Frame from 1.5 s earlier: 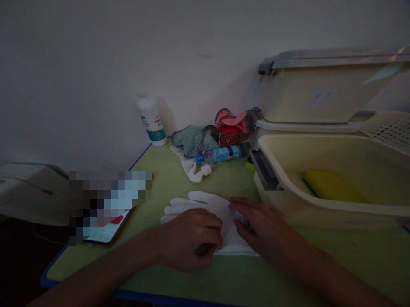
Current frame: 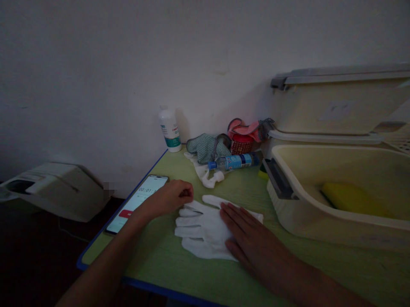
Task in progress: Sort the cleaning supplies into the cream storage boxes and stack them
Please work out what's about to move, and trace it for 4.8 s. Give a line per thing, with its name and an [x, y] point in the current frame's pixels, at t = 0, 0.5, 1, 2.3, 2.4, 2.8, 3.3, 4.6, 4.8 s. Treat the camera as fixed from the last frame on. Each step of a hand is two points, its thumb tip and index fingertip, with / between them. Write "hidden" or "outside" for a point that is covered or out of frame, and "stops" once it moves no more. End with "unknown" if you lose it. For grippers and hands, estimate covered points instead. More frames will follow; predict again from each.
left hand: [191, 199]/[189, 203] [194, 206]/[189, 205] [194, 193]/[190, 194] [187, 202]/[182, 206] [186, 201]/[181, 204] [181, 215]/[176, 221] [180, 213]/[177, 218] [186, 228]/[184, 232] [187, 225]/[187, 231]

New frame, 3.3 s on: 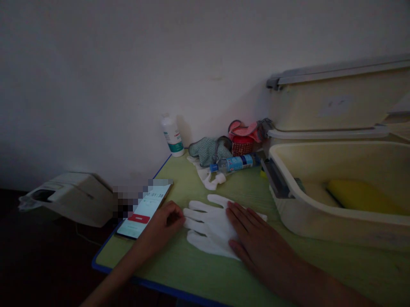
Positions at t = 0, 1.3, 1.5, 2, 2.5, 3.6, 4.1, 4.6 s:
left hand: [183, 216]/[181, 221] [189, 230]/[187, 234] [190, 228]/[190, 234] [190, 234]/[187, 237] [187, 228]/[184, 228] [222, 214]/[225, 193] [222, 200]/[217, 195] [223, 196]/[222, 194]

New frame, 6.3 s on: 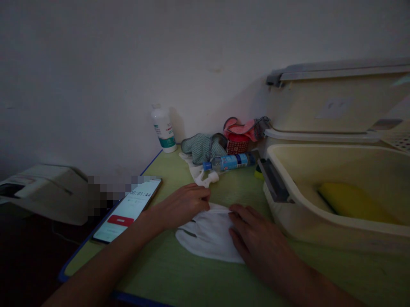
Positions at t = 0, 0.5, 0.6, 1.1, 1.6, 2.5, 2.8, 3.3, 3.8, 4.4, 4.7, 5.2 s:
white cotton gloves (stacked pair): [217, 234] [216, 233] [216, 234] [218, 248] [222, 255] [224, 246] [224, 245] [224, 245] [221, 246] [227, 235] stops
left hand: [206, 208]/[203, 211] [208, 210]/[201, 219] [210, 209]/[202, 218] [208, 227]/[212, 235] [210, 241]/[221, 237] [214, 238]/[221, 217] [214, 238]/[223, 217] [214, 235]/[221, 210] [218, 234]/[221, 208] [220, 230]/[212, 203] [219, 224]/[217, 219] [218, 220]/[213, 198]
right hand: [234, 226]/[227, 221] [233, 228]/[225, 216] [233, 227]/[225, 216] [248, 221]/[228, 214] [235, 225]/[220, 219] [242, 216]/[234, 193] [243, 217]/[235, 190] [244, 219]/[231, 190] [247, 228]/[226, 212] [243, 205]/[245, 185] [243, 207]/[244, 187] [244, 219]/[238, 192]

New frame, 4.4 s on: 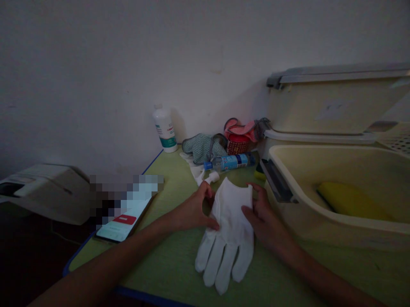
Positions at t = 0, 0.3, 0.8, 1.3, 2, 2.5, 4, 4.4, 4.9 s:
white cotton gloves (stacked pair): [228, 233] [228, 233] [228, 233] [225, 240] [225, 252] [229, 235] [229, 247] [231, 247] [234, 247]
left hand: [221, 228]/[213, 202] [220, 223]/[218, 217] [219, 219]/[214, 197] [216, 218]/[218, 214] [213, 217]/[212, 233] [210, 210]/[213, 222] [215, 233]/[211, 239] [213, 239]/[219, 245] [230, 254]/[239, 230]
right hand: [243, 204]/[245, 185] [243, 206]/[244, 187] [244, 218]/[238, 191] [241, 229]/[232, 228] [243, 230]/[239, 244] [250, 222]/[250, 230] [249, 249]/[236, 252] [253, 248]/[240, 257] [257, 229]/[248, 229]

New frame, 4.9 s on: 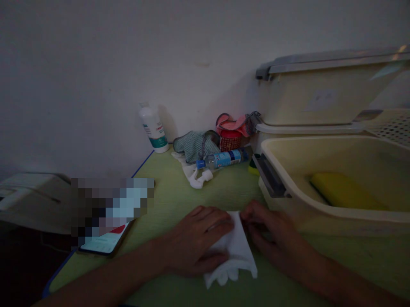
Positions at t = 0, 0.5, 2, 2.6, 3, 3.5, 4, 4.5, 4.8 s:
white cotton gloves (stacked pair): [229, 247] [230, 251] [230, 259] [229, 256] [229, 257] [218, 229] [227, 247] [222, 229] [223, 229]
left hand: [225, 255]/[234, 229] [229, 283]/[240, 236] outside/[251, 249] [232, 285]/[242, 242] [228, 283]/[224, 218] [213, 243]/[221, 245] [219, 264]/[240, 234] [210, 247]/[229, 216] [208, 250]/[231, 224]
right hand: [252, 226]/[242, 228] [250, 239]/[240, 248] [252, 262]/[233, 253] [234, 274]/[219, 218] [234, 279]/[219, 209] [250, 222]/[233, 220] [239, 225]/[235, 233] [227, 261]/[222, 242] [236, 250]/[231, 252]

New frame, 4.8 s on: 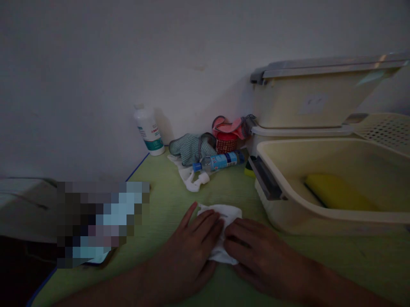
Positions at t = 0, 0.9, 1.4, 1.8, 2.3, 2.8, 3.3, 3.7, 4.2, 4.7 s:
white cotton gloves (stacked pair): [220, 233] [220, 235] [219, 238] [218, 240] [223, 241] [220, 241] [221, 237] [222, 237] [222, 230] [221, 225]
left hand: [205, 255]/[228, 228] [214, 239]/[213, 204] [204, 220]/[205, 200] [208, 227]/[213, 211] [213, 249]/[224, 212] [216, 250]/[224, 216] [211, 252]/[214, 250] [216, 282]/[221, 245] [207, 241]/[221, 236] [211, 231]/[217, 227]
right hand: [233, 255]/[228, 257] [230, 240]/[221, 218] [224, 247]/[216, 217] [225, 251]/[215, 219] [225, 253]/[218, 213] [227, 289]/[214, 220] [237, 275]/[230, 246] [237, 265]/[223, 244] [238, 247]/[228, 242] [237, 232]/[229, 223]

